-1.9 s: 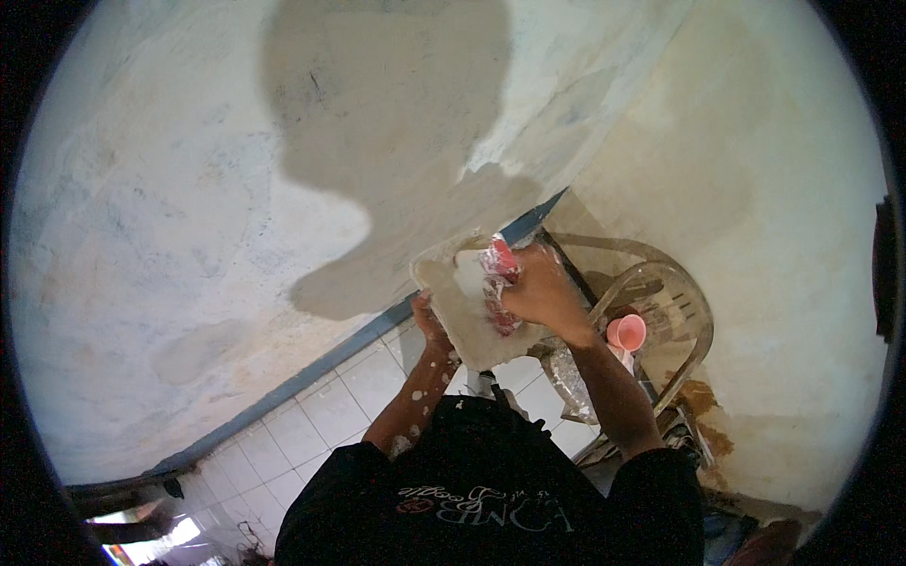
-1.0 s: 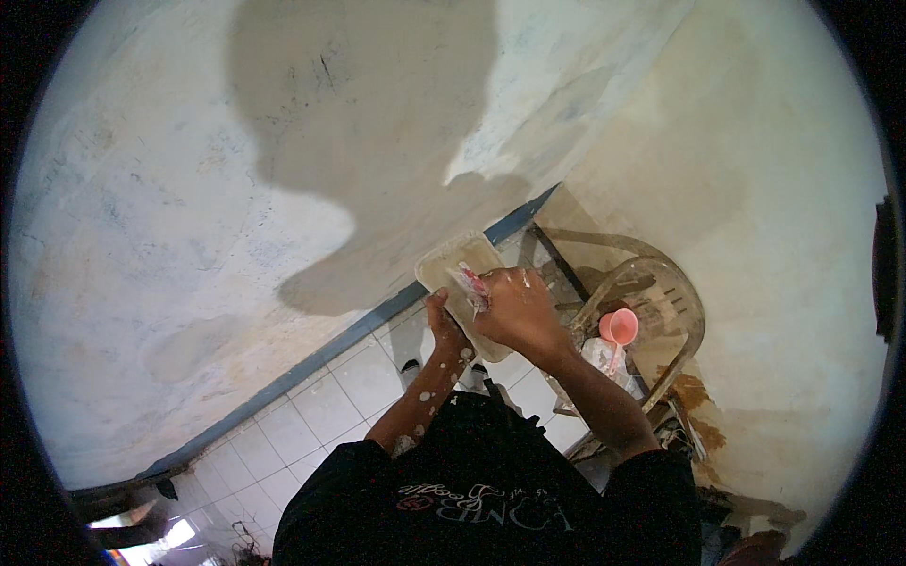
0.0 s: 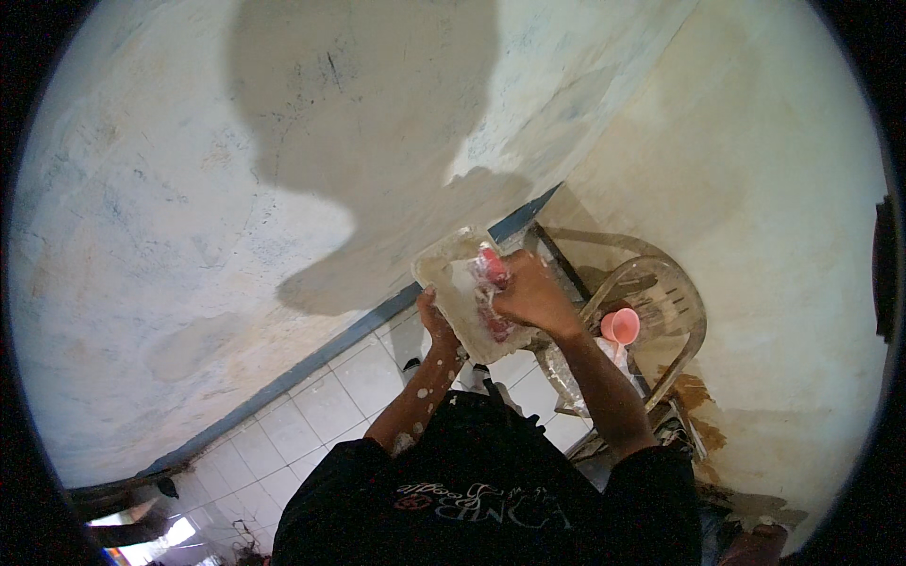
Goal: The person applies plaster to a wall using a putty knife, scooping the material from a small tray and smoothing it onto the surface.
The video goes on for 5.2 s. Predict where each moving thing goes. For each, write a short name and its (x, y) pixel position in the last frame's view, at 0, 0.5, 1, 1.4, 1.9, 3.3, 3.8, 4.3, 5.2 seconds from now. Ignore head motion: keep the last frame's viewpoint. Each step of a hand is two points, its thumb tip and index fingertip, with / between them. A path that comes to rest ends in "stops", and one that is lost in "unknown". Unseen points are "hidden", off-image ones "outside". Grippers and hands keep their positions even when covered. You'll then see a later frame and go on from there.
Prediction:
red putty knife: (486, 293) (488, 278) (488, 270) (491, 239) (495, 270) (496, 262) (494, 278) (497, 270) (471, 278)
right hand: (502, 290)/(498, 274) (500, 308)/(505, 292) (502, 303)/(502, 284) (514, 261)/(521, 241) (506, 300)/(514, 286) (507, 268)/(509, 255) (505, 278)/(503, 259) (504, 281)/(509, 265) (489, 290)/(488, 268)

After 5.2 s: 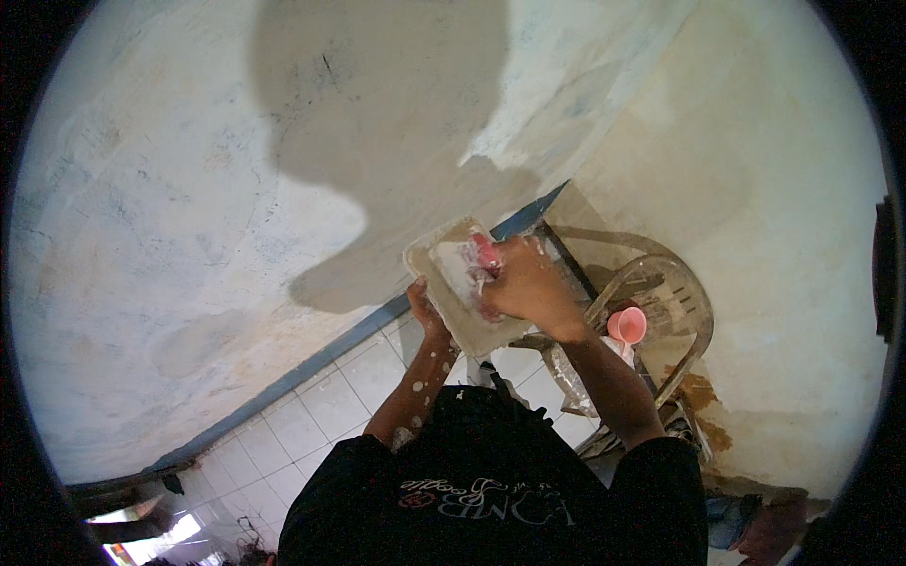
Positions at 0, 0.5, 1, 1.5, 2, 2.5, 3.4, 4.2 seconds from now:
rectangular plastic plaster tray: (466, 287) (471, 287) (454, 287) (455, 288) (460, 294) (456, 281) (450, 311) (448, 305)
red putty knife: (476, 273) (491, 270) (523, 296) (531, 283) (553, 260) (546, 257) (538, 243) (480, 296)
left hand: (419, 279)/(445, 252) (421, 278)/(448, 250) (397, 270)/(440, 243) (393, 272)/(438, 237) (398, 275)/(441, 243) (403, 273)/(441, 239) (393, 311)/(426, 271) (433, 331)/(452, 292)
right hand: (493, 285)/(492, 263) (501, 274)/(504, 258) (541, 313)/(505, 314) (571, 308)/(536, 299) (600, 284)/(581, 259) (568, 269)/(566, 249) (565, 246)/(561, 238) (499, 326)/(495, 298)

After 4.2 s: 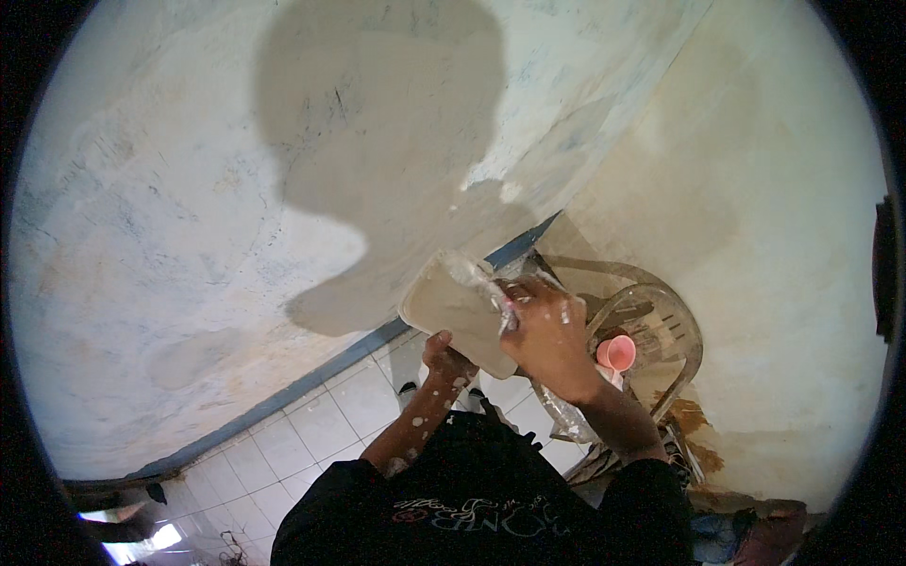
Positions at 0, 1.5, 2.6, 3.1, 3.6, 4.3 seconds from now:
red putty knife: (495, 294) (497, 299) (492, 302) (492, 300) (488, 297) (461, 284)
left hand: (446, 331)/(461, 298) (420, 310)/(446, 284) (420, 315)/(443, 290) (415, 314)/(438, 288) stops
right hand: (513, 323)/(509, 296) (508, 297)/(511, 289) (504, 298)/(506, 291) (501, 301)/(498, 290) (493, 302)/(489, 291) (478, 310)/(474, 289)

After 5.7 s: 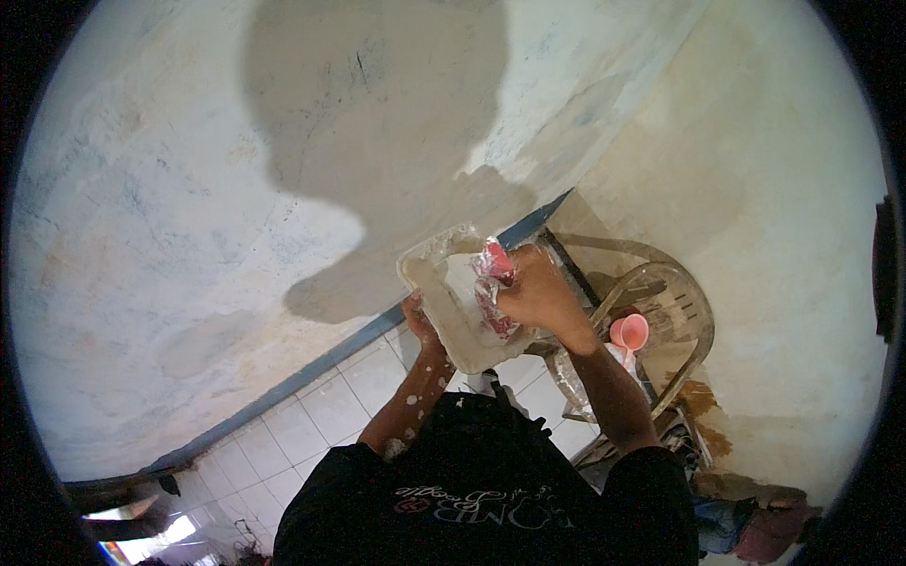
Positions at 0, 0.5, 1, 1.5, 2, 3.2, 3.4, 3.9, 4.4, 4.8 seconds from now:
red putty knife: (487, 287) (486, 279) (486, 275) (483, 248) (466, 276) (485, 266) (481, 267) (462, 295) (471, 297) (473, 302)
left hand: (412, 295)/(442, 266) (412, 293)/(441, 263) (410, 290)/(437, 263) (418, 295)/(439, 266) (419, 292)/(450, 264) (404, 281)/(436, 259) (408, 284)/(435, 268) (412, 278)/(451, 269) (415, 277)/(456, 266) (420, 279)/(457, 269)
right hand: (499, 284)/(498, 270) (505, 285)/(505, 268) (494, 291)/(493, 269) (503, 271)/(501, 252) (487, 295)/(483, 278) (503, 281)/(506, 267) (492, 287)/(492, 267) (475, 301)/(476, 287) (487, 304)/(486, 292) (488, 303)/(484, 290)

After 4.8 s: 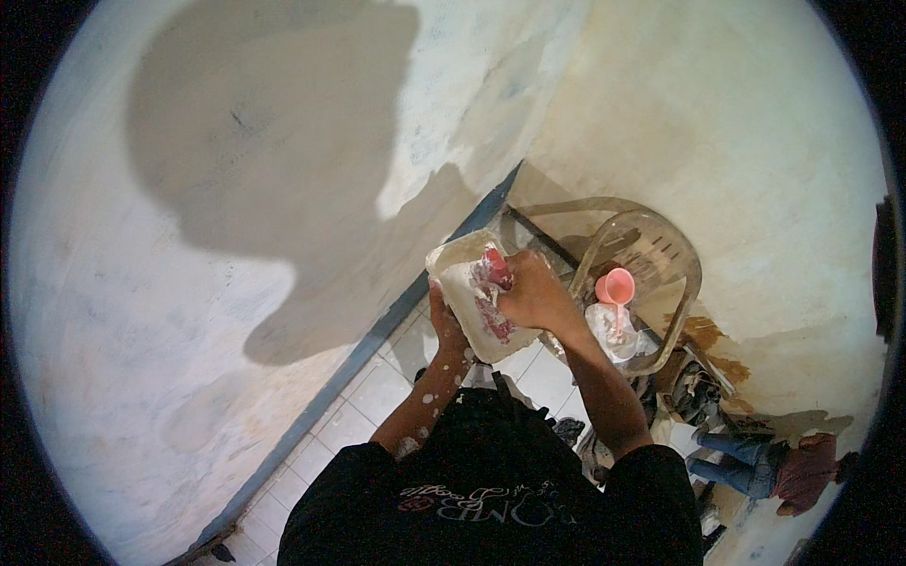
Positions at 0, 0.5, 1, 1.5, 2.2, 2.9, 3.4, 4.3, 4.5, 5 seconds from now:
rectangular plastic plaster tray: (480, 294) (474, 294) (445, 303) (351, 323) (319, 338) (320, 351) (311, 350) (309, 355) (306, 368) (330, 389)
red putty knife: (490, 291) (502, 296) (481, 271) (404, 160) (417, 152) (352, 194) (426, 102) (461, 122) (370, 184) (356, 205)
left hand: (428, 282)/(461, 263) (430, 278)/(456, 260) (394, 294)/(424, 269) (300, 316)/(332, 289) (275, 329)/(308, 307) (278, 340)/(313, 317) (273, 339)/(309, 315) (268, 350)/(314, 318) (269, 366)/(307, 329) (292, 397)/(320, 354)
right hand: (506, 288)/(497, 277) (513, 285)/(514, 281) (500, 238)/(483, 248) (422, 153)/(413, 157) (431, 148)/(432, 160) (362, 217)/(360, 193) (437, 114)/(440, 110) (449, 144)/(458, 131) (378, 203)/(388, 184) (366, 216)/(364, 195)

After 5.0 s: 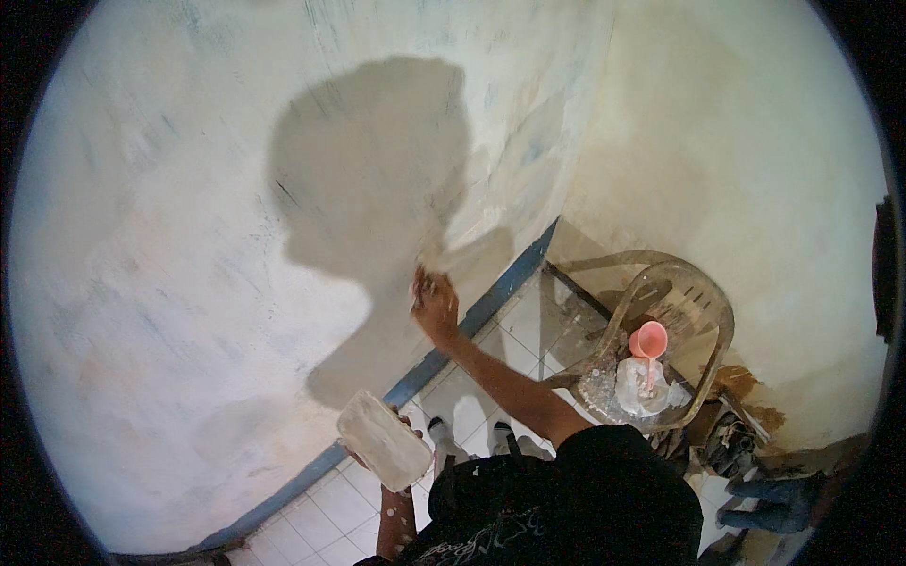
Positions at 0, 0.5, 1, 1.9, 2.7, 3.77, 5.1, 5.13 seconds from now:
rectangular plastic plaster tray: (384, 440) (382, 440) (361, 416) (363, 424) (365, 425) (363, 422) (358, 432) (359, 430)
red putty knife: (423, 276) (499, 226) (511, 192) (470, 259) (438, 210) (505, 223) (434, 318) (432, 316)
left hand: (345, 442)/(379, 408) (341, 442)/(378, 406) (328, 411)/(356, 383) (321, 419)/(362, 387) (323, 423)/(361, 390) (328, 420)/(362, 392) (319, 432)/(353, 398) (320, 429)/(355, 395)
right hand: (432, 286)/(432, 267) (493, 249)/(498, 239) (497, 228)/(509, 211) (466, 267)/(477, 246) (426, 238)/(436, 218) (498, 228)/(506, 212) (444, 322)/(444, 308) (444, 325)/(445, 312)

